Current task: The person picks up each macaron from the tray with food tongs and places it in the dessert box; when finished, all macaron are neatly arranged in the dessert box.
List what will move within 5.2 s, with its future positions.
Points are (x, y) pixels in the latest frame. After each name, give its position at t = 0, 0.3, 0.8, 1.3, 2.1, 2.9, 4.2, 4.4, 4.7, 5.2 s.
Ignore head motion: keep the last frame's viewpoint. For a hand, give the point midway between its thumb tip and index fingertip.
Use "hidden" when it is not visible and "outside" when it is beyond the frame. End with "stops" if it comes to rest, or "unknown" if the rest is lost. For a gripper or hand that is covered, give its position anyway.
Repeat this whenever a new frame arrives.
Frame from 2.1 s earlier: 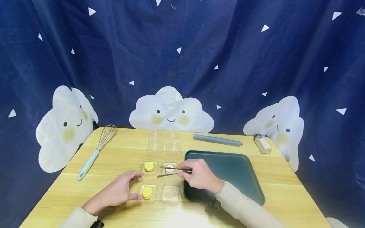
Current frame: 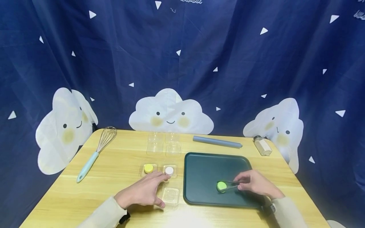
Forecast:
metal food tongs: (234, 184) (234, 184) (232, 183) (232, 182) (229, 176) (228, 150) (183, 180) (183, 183) (183, 185) (181, 189)
green macaron: (221, 186) (221, 186) (220, 184) (220, 184) (219, 176) (217, 147) (169, 182) (168, 184) (170, 188) (169, 192)
right hand: (235, 186) (235, 186) (234, 184) (234, 183) (233, 177) (232, 154) (184, 182) (184, 185) (184, 187) (182, 191)

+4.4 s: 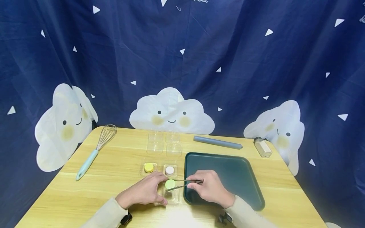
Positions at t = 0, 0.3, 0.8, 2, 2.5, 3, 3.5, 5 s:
metal food tongs: (184, 183) (184, 186) (183, 190) (183, 189) (185, 187) (192, 175) (208, 155) (265, 161)
green macaron: (170, 184) (171, 187) (170, 192) stops
right hand: (185, 185) (185, 187) (184, 191) (184, 190) (186, 189) (193, 177) (211, 158) (270, 164)

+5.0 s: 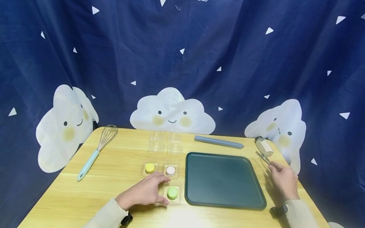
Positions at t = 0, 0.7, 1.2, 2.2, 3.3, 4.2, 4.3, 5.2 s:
metal food tongs: (266, 161) (266, 165) (266, 166) (264, 168) (264, 172) stops
right hand: (271, 163) (270, 168) (271, 168) (271, 168) (273, 166) (247, 123) (236, 119) (163, 127)

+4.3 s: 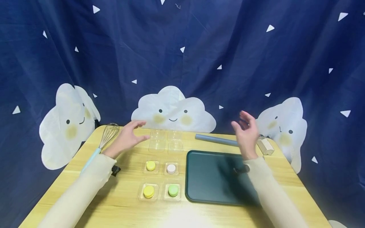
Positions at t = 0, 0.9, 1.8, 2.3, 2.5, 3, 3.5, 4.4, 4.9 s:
clear plastic dessert box lid: (158, 134) (158, 134) (156, 134) (156, 134) (157, 134) (155, 127) (156, 121) (160, 129) (159, 137)
right hand: (236, 117) (164, 125) (160, 128) (160, 129) (161, 129) (161, 124) (160, 119) (163, 128) (164, 139)

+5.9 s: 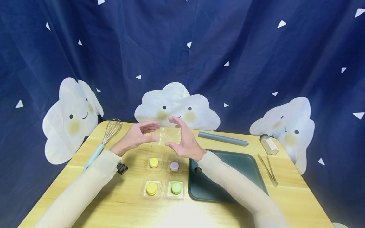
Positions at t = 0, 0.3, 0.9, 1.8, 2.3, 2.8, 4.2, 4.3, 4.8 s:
clear plastic dessert box lid: (169, 135) (162, 136) (157, 149) (154, 160) stops
left hand: (157, 131) (156, 136) (153, 151) (150, 160) (151, 161) (150, 162) (149, 140) (150, 135) (161, 118)
right hand: (167, 132) (162, 136) (158, 151) (155, 161) (155, 162) (155, 163) (156, 147) (158, 142) (181, 118)

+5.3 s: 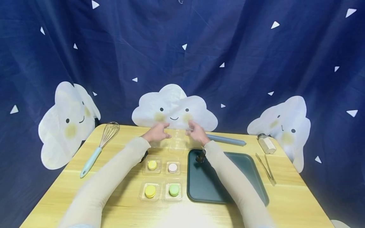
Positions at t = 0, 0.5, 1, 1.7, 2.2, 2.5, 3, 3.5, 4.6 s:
clear plastic dessert box lid: (177, 134) (177, 134) (178, 134) (178, 134) (180, 123) (180, 121) (175, 133) (171, 137) (177, 136)
left hand: (169, 130) (168, 133) (170, 133) (171, 132) (174, 123) (172, 120) (166, 124) (167, 134) (174, 135)
right hand: (186, 127) (185, 133) (184, 132) (183, 131) (184, 122) (184, 119) (177, 130) (173, 137) (176, 134)

